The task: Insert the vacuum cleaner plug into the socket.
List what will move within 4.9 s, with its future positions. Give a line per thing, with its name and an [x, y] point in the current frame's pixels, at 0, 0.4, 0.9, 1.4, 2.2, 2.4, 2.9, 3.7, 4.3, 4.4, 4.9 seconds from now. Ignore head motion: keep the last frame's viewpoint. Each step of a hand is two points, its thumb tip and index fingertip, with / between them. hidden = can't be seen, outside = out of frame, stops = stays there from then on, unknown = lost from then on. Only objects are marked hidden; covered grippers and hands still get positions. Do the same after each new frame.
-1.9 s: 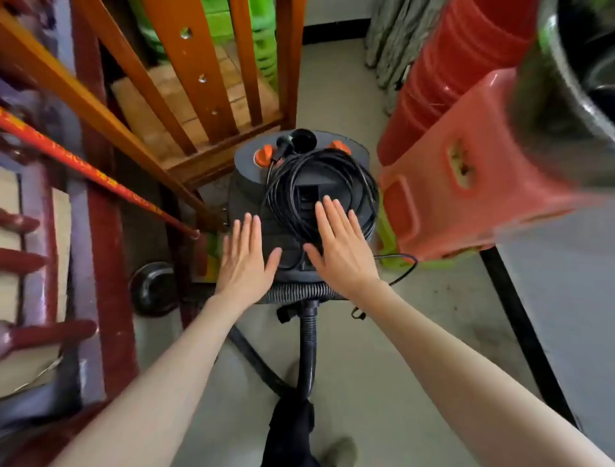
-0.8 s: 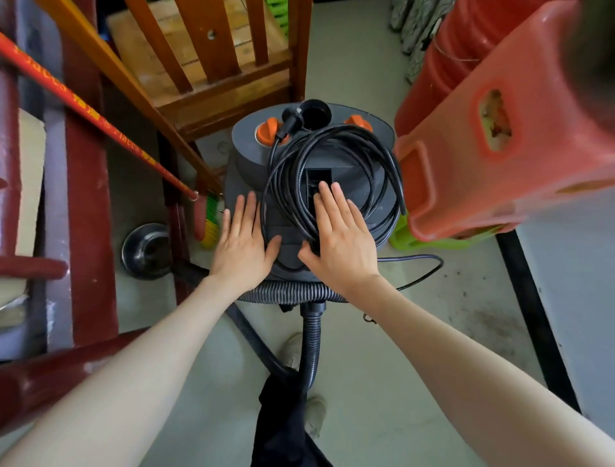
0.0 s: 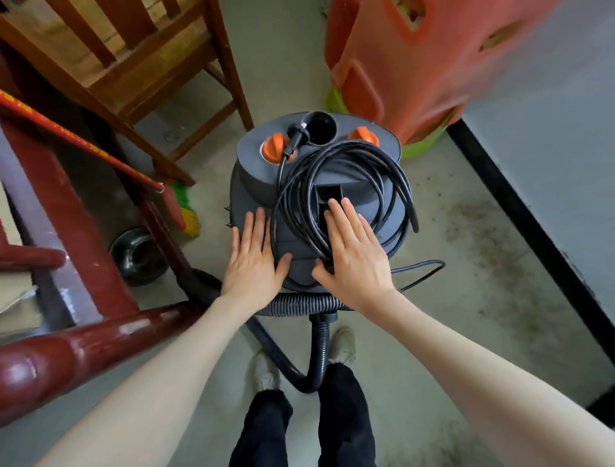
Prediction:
grey canister vacuum cleaner with orange knobs: [313, 204] [345, 243] [347, 284] [325, 327] [283, 395] [275, 411] [242, 452] outside outside stops
black power cord with plug: [344, 195] [383, 260] [390, 334] [346, 410] outside outside outside outside outside outside outside
left hand: [288, 253]/[265, 213] [314, 300]/[296, 255] [309, 350]/[301, 302] [264, 399]/[266, 348] outside/[207, 419] outside/[196, 432] outside outside outside outside outside
right hand: [323, 264]/[334, 218] [351, 321]/[370, 275] [340, 379]/[368, 334] [290, 447]/[330, 401] outside outside outside outside outside outside outside

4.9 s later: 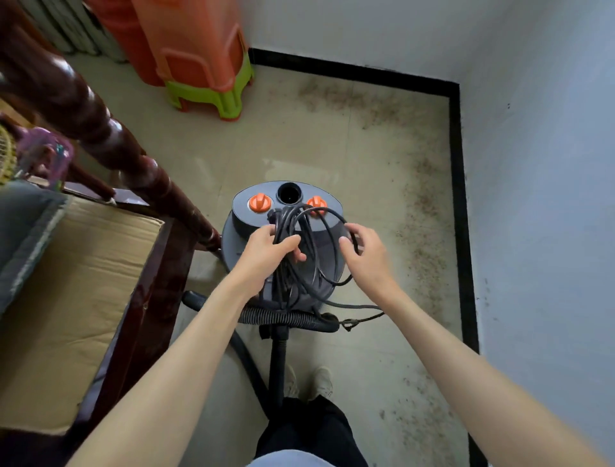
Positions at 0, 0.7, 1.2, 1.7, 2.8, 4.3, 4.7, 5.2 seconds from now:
black power cord with plug: [306, 250] [507, 143] outside [512, 11] outside [464, 20] [457, 74] [490, 104]
left hand: [297, 237]/[295, 237] [526, 121]/[523, 121] [558, 86]/[573, 65] [499, 8]/[502, 16] outside [451, 27]/[453, 29] [451, 78]/[451, 80] [489, 108]/[488, 108]
right hand: [342, 238]/[344, 223] [478, 210]/[466, 196] outside/[600, 44] [498, 24]/[508, 21] outside [461, 23]/[466, 19] [462, 85]/[462, 89] [513, 110]/[521, 93]

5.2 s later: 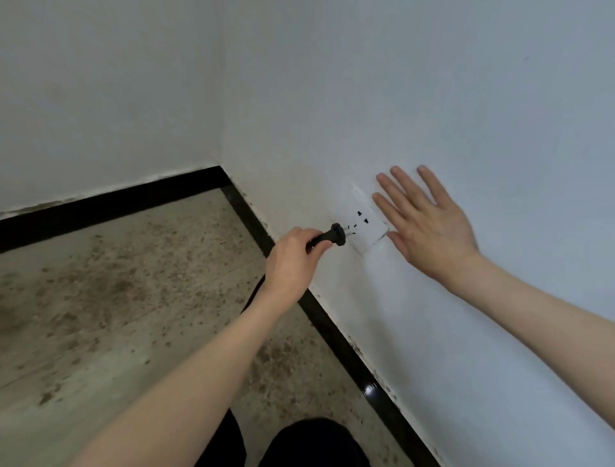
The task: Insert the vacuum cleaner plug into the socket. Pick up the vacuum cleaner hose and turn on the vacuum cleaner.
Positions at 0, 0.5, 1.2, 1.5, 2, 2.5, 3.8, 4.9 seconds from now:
black power cord with plug: [329, 237] [346, 223] [352, 223] [353, 222] [358, 219] hidden hidden hidden
left hand: [327, 239]/[322, 234] [345, 225]/[340, 220] [349, 228]/[339, 229] [350, 228]/[341, 228] [356, 222]/[340, 228] unknown

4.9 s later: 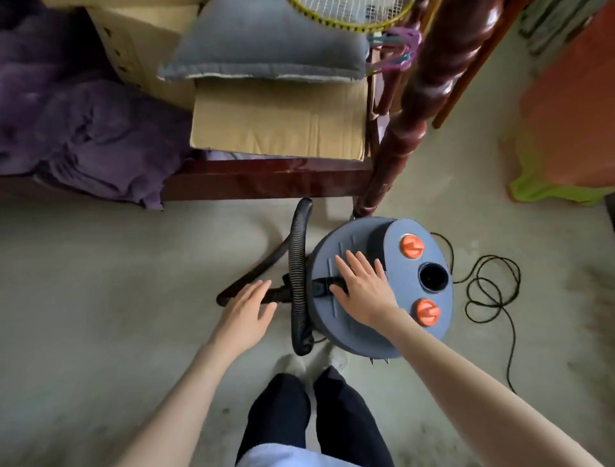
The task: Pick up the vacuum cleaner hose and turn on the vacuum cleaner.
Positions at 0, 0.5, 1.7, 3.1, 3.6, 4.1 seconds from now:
black ribbed vacuum hose with nozzle: [299, 274] [296, 263] [278, 329] outside outside outside
left hand: [272, 301]/[267, 278] [297, 252]/[294, 254] [275, 317]/[273, 321] [256, 429]/[311, 399] outside [424, 387]/[464, 347]
right hand: [331, 281]/[336, 250] [321, 265]/[337, 246] [265, 385]/[284, 375] outside outside outside

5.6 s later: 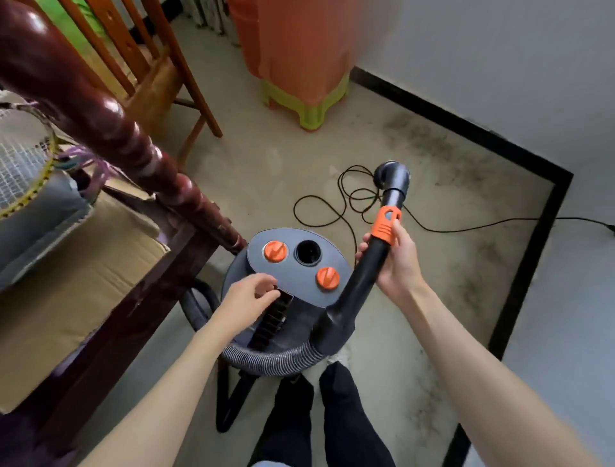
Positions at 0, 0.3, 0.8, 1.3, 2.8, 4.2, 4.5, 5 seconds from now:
black ribbed vacuum hose with nozzle: [357, 289] [353, 296] [353, 293] [349, 290] [376, 303] outside outside [484, 3]
left hand: [278, 293]/[278, 284] [270, 265]/[265, 252] [277, 256]/[274, 247] [273, 253]/[277, 242] [328, 276]/[331, 264] [570, 7]/outside outside [475, 21]/[465, 15]
right hand: [388, 219]/[374, 231] [373, 228]/[359, 242] [369, 234]/[353, 243] [364, 232]/[349, 241] [398, 244]/[379, 254] outside outside outside

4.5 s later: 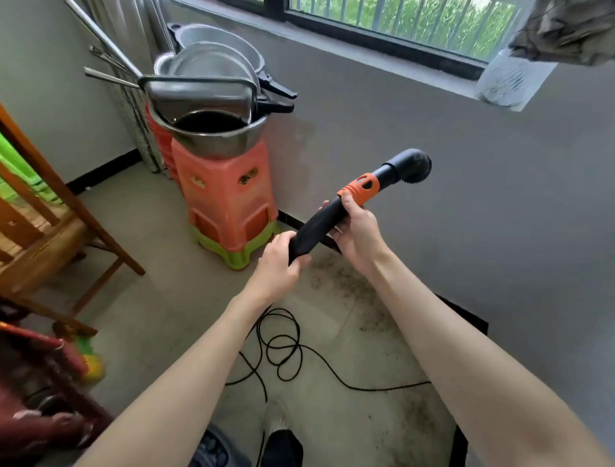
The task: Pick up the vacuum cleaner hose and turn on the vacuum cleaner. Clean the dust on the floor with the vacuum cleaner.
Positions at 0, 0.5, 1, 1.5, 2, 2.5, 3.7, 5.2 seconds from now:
black ribbed vacuum hose with nozzle: [322, 221] [324, 220] [321, 242] [305, 264] [308, 264] [302, 268] [301, 273] [276, 282]
left hand: [307, 253]/[300, 237] [315, 236]/[308, 229] [318, 250]/[311, 251] [304, 270]/[298, 271] [308, 268]/[302, 269] [303, 273]/[298, 276] [302, 276]/[297, 279] [278, 279]/[276, 284]
right hand: [341, 193]/[334, 199] [337, 204]/[330, 207] [329, 227]/[322, 232] [310, 252]/[304, 257] [314, 253]/[307, 257] [305, 257]/[301, 263] [305, 260]/[301, 266] [273, 263]/[271, 272]

